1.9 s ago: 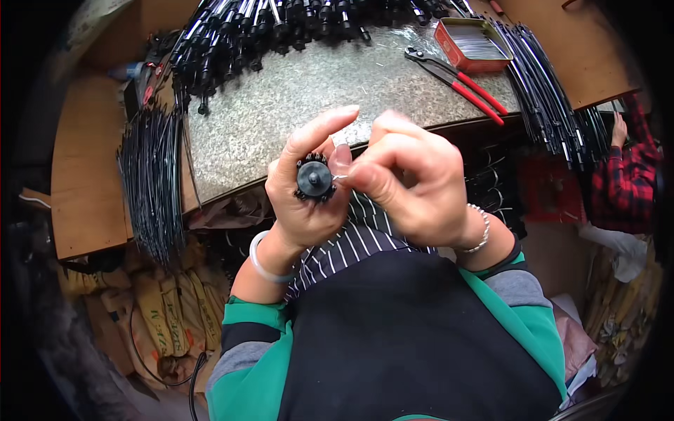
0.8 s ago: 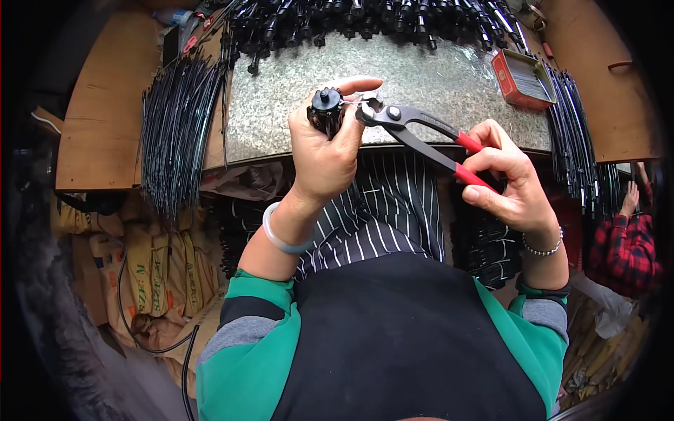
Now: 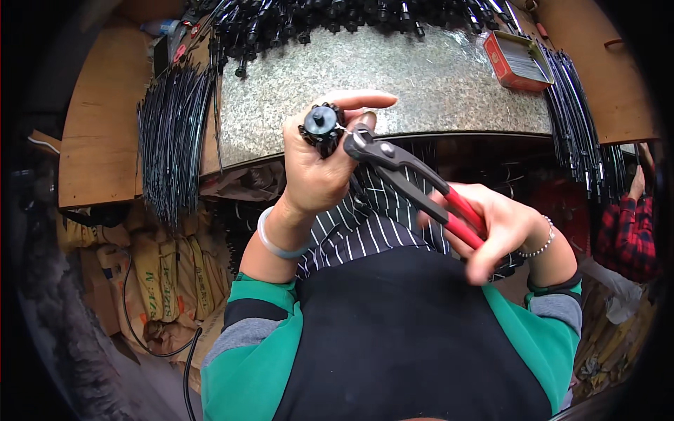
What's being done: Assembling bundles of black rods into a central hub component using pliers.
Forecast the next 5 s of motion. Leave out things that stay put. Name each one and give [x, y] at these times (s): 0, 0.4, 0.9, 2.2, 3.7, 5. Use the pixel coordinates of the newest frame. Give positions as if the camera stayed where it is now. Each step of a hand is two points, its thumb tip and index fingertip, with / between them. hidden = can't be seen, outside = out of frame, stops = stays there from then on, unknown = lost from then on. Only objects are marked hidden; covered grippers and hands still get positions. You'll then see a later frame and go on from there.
red-handled pliers: [416, 187] [410, 170] [408, 153] [508, 90] stops
umbrella shaft with hub and black ribs: [322, 126] [321, 122] [332, 124] [475, 49] outside outside
left hand: [376, 121]/[383, 91] [369, 120]/[383, 96] [383, 121]/[385, 95] [416, 125]/[425, 133] outside [424, 21]/outside
right hand: [464, 270]/[434, 233] [440, 229]/[430, 175] [450, 195]/[429, 135] [432, 45]/[410, 25] [406, 33]/[416, 14] [403, 74]/[425, 29]

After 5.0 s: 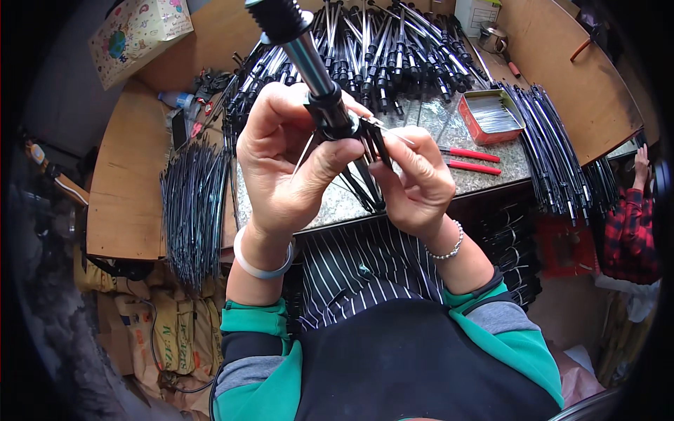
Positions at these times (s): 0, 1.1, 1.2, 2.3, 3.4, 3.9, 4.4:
umbrella shaft with hub and black ribs: [342, 124] [345, 121] [345, 122] [373, 129] [377, 124] [371, 121] [365, 114]
left hand: [365, 152]/[318, 113] [365, 136]/[320, 107] [365, 134]/[321, 103] [366, 141]/[351, 60] [395, 130]/[389, 76] [367, 142]/[365, 55] [394, 123]/[376, 64]
right hand: [372, 171]/[378, 141] [370, 161]/[368, 133] [369, 160]/[369, 130] [388, 158]/[370, 116] [373, 167]/[386, 146] [373, 157]/[383, 138] [387, 162]/[396, 142]

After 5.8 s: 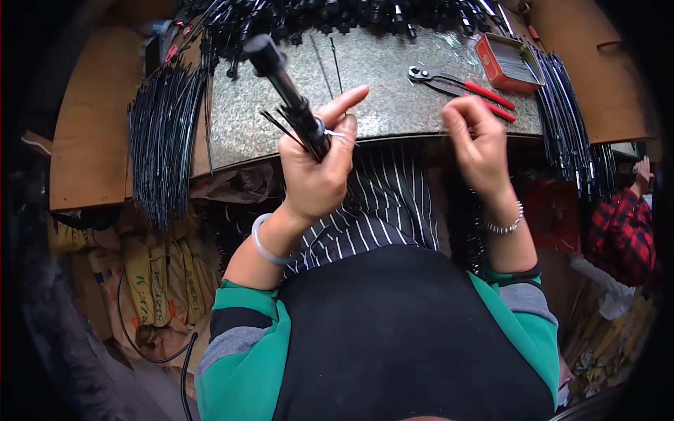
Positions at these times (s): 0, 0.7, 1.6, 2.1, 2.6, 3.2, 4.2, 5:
red-handled pliers: [459, 91] [405, 142] [402, 144] [399, 157] [393, 191] [398, 160] [456, 93] [456, 93]
umbrella shaft with hub and black ribs: [305, 124] [309, 108] [311, 116] [304, 127] [303, 130] [321, 126] [410, 171] [555, 108]
left hand: [355, 125]/[359, 92] [339, 112]/[351, 88] [344, 114]/[352, 96] [341, 128]/[357, 99] [350, 132]/[360, 101] [353, 129]/[369, 110] [418, 249]/[462, 231] [236, 114]/[232, 95]
right hand: [445, 115]/[452, 120] [446, 178]/[447, 170] [436, 178]/[443, 162] [427, 203]/[426, 168] [435, 250]/[406, 221] [423, 186]/[418, 173] [411, 121]/[361, 156] [562, 98]/[570, 82]

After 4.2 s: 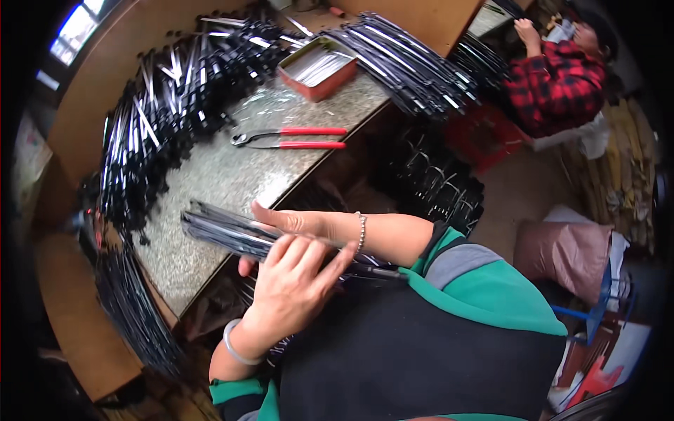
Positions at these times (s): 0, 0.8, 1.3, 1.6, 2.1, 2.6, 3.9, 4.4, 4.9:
red-handled pliers: [288, 138] [288, 138] [287, 125] [304, 107] [302, 114] [299, 123] stops
umbrella shaft with hub and black ribs: [276, 242] [391, 60] hidden hidden hidden hidden hidden hidden hidden
bundle of thin black ribs: hidden hidden hidden [125, 262] [114, 175] [166, 168] [232, 231] [198, 225] [179, 229]
left hand: [333, 288]/[350, 252] [166, 266]/[154, 255] [141, 279]/[135, 280] [135, 280]/[125, 278] [142, 192]/[112, 185] [223, 214]/[203, 205] [319, 301]/[329, 304] [184, 231]/[99, 223] [162, 225]/[90, 205]
right hand: [248, 209]/[243, 253] [388, 47]/[386, 26] [320, 126]/[308, 109] [331, 113]/[322, 91] [131, 240]/[110, 146] [115, 223]/[117, 208] [269, 291]/[251, 275] [289, 295]/[271, 274] [286, 280]/[260, 265]

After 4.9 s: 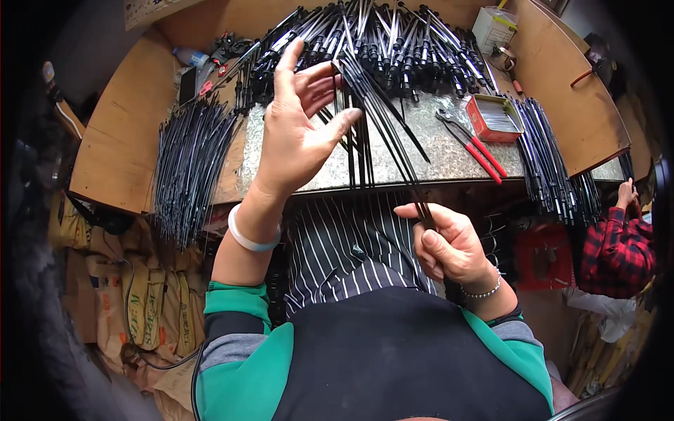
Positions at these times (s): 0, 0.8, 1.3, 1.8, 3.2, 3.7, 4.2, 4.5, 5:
bundle of thin black ribs: [381, 132] [405, 132] [419, 118] [392, 127] [425, 132] [413, 130] [419, 136] [449, 108] [420, 147]
single thin black rib: hidden [373, 121] [215, 130] hidden hidden hidden hidden hidden hidden
left hand: [360, 117]/[308, 42] [352, 87]/[342, 55] [193, 114]/[195, 85] [400, 84]/[347, 14] [397, 96]/[376, 40] [399, 91]/[389, 50] [429, 107]/[390, 9] [422, 134]/[363, 65] [409, 76]/[420, 75]
right hand: [425, 233]/[400, 210] [427, 211]/[407, 204] [444, 200]/[429, 197] [437, 225]/[407, 198] [453, 192]/[426, 166] [447, 200]/[421, 168] [450, 200]/[418, 171] [489, 156]/[449, 137] [441, 217]/[430, 216]

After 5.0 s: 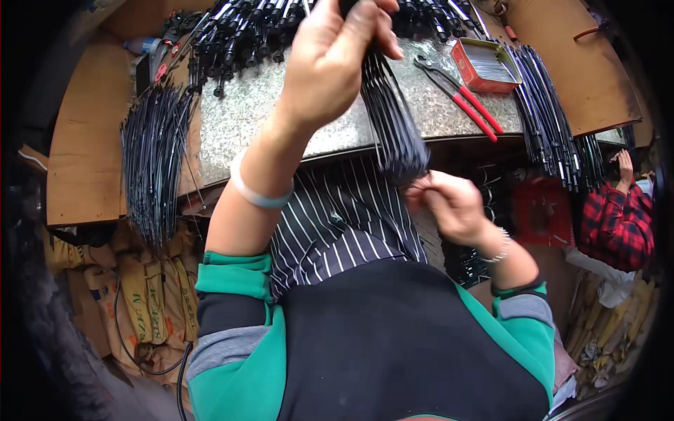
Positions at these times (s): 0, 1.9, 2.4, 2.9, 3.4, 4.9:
bundle of thin black ribs: [390, 105] [375, 115] [369, 116] [371, 115] [371, 117] [372, 122]
short silver wire: hidden hidden hidden [398, 113] [400, 113] [388, 128]
left hand: [364, 17]/[382, 15] [375, 124]/[416, 119] [372, 125]/[412, 119] [374, 123]/[409, 122] [375, 124]/[409, 121] [381, 133]/[404, 124]
right hand: [424, 186]/[411, 186] [478, 64]/[479, 58] [467, 75]/[467, 65] [418, 125]/[412, 110] [421, 126]/[413, 108] [411, 131]/[403, 112]

